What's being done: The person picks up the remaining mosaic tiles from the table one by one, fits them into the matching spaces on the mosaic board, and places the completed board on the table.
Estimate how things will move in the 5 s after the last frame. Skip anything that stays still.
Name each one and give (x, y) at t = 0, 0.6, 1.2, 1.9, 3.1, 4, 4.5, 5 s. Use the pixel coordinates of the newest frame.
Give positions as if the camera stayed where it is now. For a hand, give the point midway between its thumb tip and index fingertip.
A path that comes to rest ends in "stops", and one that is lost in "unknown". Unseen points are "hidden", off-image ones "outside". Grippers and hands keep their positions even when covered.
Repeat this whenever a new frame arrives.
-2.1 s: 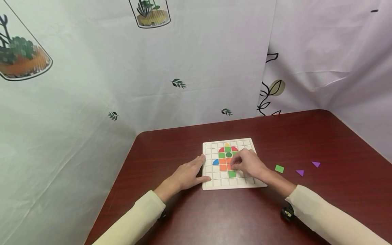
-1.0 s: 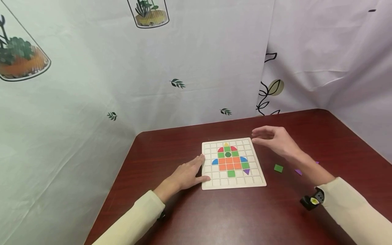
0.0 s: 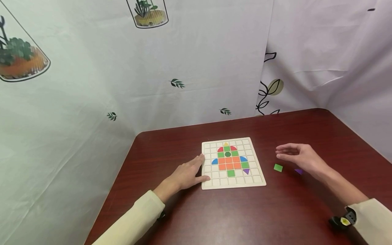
green square tile: (278, 167) (278, 167) (278, 168) (278, 168) (256, 151) (230, 155) (224, 160) (219, 165)
right hand: (276, 154) (278, 166) (278, 171) (279, 171) (254, 152) (228, 157) (221, 163) (215, 168)

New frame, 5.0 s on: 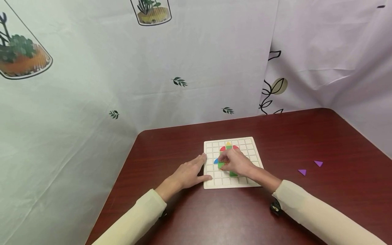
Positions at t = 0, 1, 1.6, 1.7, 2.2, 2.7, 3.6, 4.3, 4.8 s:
right hand: (218, 167) (215, 168) (215, 168) (215, 168) (220, 156) (236, 140) (279, 139) (312, 152) (320, 161)

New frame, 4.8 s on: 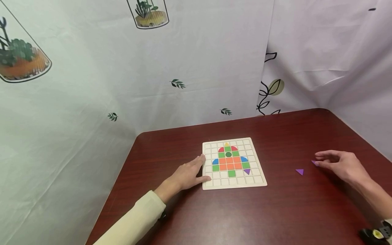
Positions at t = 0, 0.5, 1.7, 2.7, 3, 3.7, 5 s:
purple triangle tile: (315, 163) (316, 163) (314, 163) (311, 162) (308, 157) (281, 151) (237, 169)
right hand: (316, 160) (319, 164) (314, 166) (313, 164) (309, 158) (281, 152) (236, 169)

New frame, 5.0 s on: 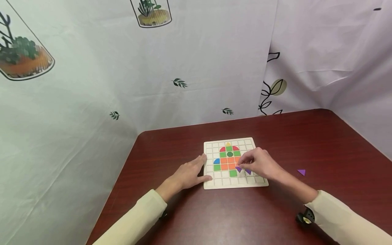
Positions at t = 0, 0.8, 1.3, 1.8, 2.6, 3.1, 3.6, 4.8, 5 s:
purple triangle tile: (239, 169) (234, 181) stops
right hand: (237, 169) (232, 180) (233, 181) (232, 180) (266, 143) (293, 144) (301, 161) (302, 173) (303, 173)

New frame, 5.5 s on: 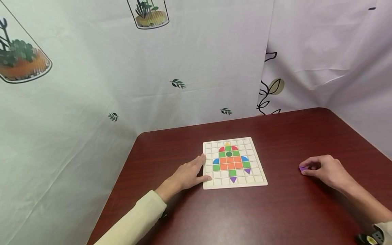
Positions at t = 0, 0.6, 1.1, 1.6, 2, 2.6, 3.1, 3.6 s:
purple triangle tile: (303, 168) (299, 165) (274, 155) (246, 159) (231, 166) (218, 173) stops
right hand: (301, 172) (298, 166) (273, 157) (245, 162) (229, 167) (216, 173) stops

